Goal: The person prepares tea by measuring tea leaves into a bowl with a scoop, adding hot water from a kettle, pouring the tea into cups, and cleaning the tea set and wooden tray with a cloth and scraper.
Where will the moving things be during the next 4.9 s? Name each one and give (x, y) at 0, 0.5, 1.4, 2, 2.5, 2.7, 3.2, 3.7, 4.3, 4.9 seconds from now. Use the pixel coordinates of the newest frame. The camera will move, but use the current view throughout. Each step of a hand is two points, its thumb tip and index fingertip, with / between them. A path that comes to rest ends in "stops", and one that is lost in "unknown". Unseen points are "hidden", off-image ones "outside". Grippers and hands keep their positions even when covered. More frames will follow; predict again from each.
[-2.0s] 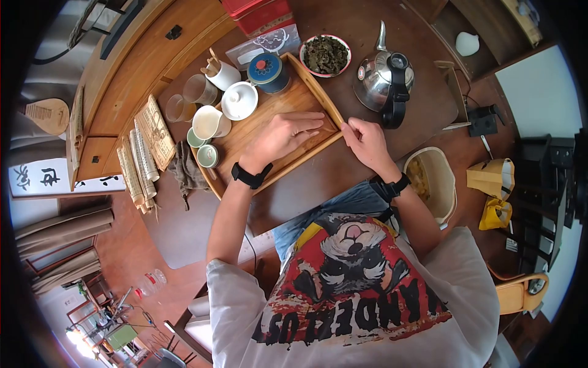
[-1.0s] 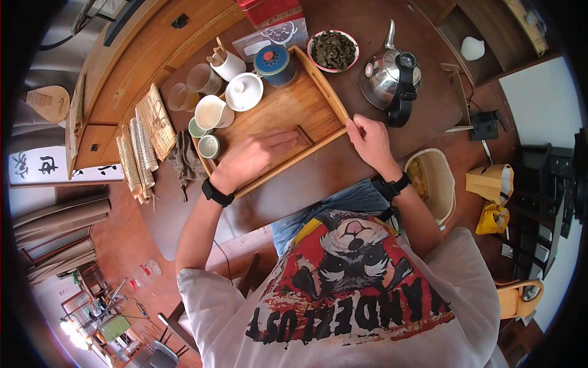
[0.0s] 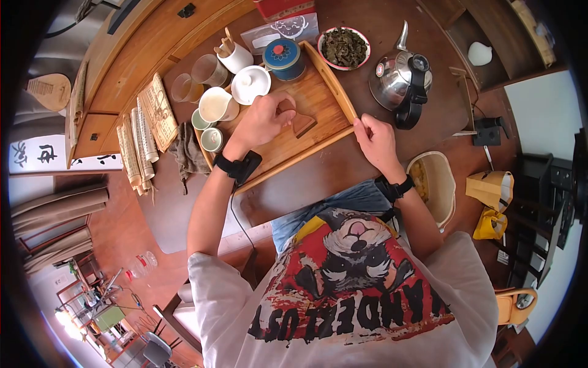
small dark wooden scraper: (298, 121) (303, 128) (304, 128) (306, 130) (307, 130) (307, 130) (307, 131) (304, 120) (287, 142) (241, 164)
left hand: (291, 113)/(290, 111) (296, 121)/(295, 120) (297, 120)/(296, 119) (298, 124)/(297, 119) (302, 125)/(299, 121) (302, 124)/(299, 121) (303, 125)/(299, 122) (298, 114)/(297, 111) (285, 136)/(284, 129) (234, 162)/(234, 155)

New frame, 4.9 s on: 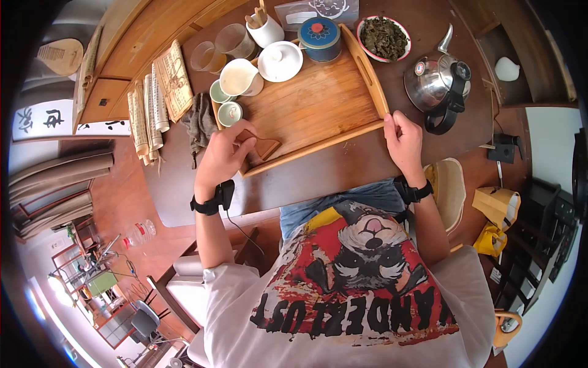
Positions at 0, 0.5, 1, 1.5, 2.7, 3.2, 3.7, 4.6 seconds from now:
small dark wooden scraper: (260, 144) (220, 145) (200, 137) (240, 149) (304, 134) (345, 115) (271, 144) (325, 125)
left hand: (252, 142)/(253, 134) (210, 146)/(211, 141) (203, 144)/(203, 137) (234, 149)/(230, 141) (294, 135)/(290, 136) (336, 114)/(333, 115) (264, 150)/(263, 143) (319, 126)/(316, 126)

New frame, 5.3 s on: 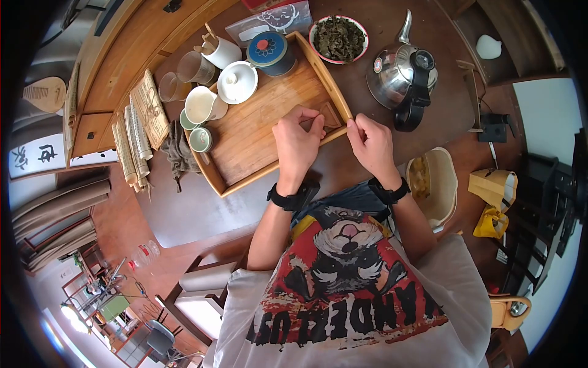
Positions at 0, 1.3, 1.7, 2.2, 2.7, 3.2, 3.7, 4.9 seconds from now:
small dark wooden scraper: (324, 117) (326, 116) (333, 89) (329, 33) (211, 103) (172, 164) (166, 160) (174, 39)
left hand: (321, 116)/(317, 115) (323, 112)/(321, 114) (325, 88)/(322, 87) (320, 42)/(317, 29) (210, 126)/(205, 114) (171, 172)/(173, 161) (165, 162)/(164, 161) (175, 46)/(172, 38)

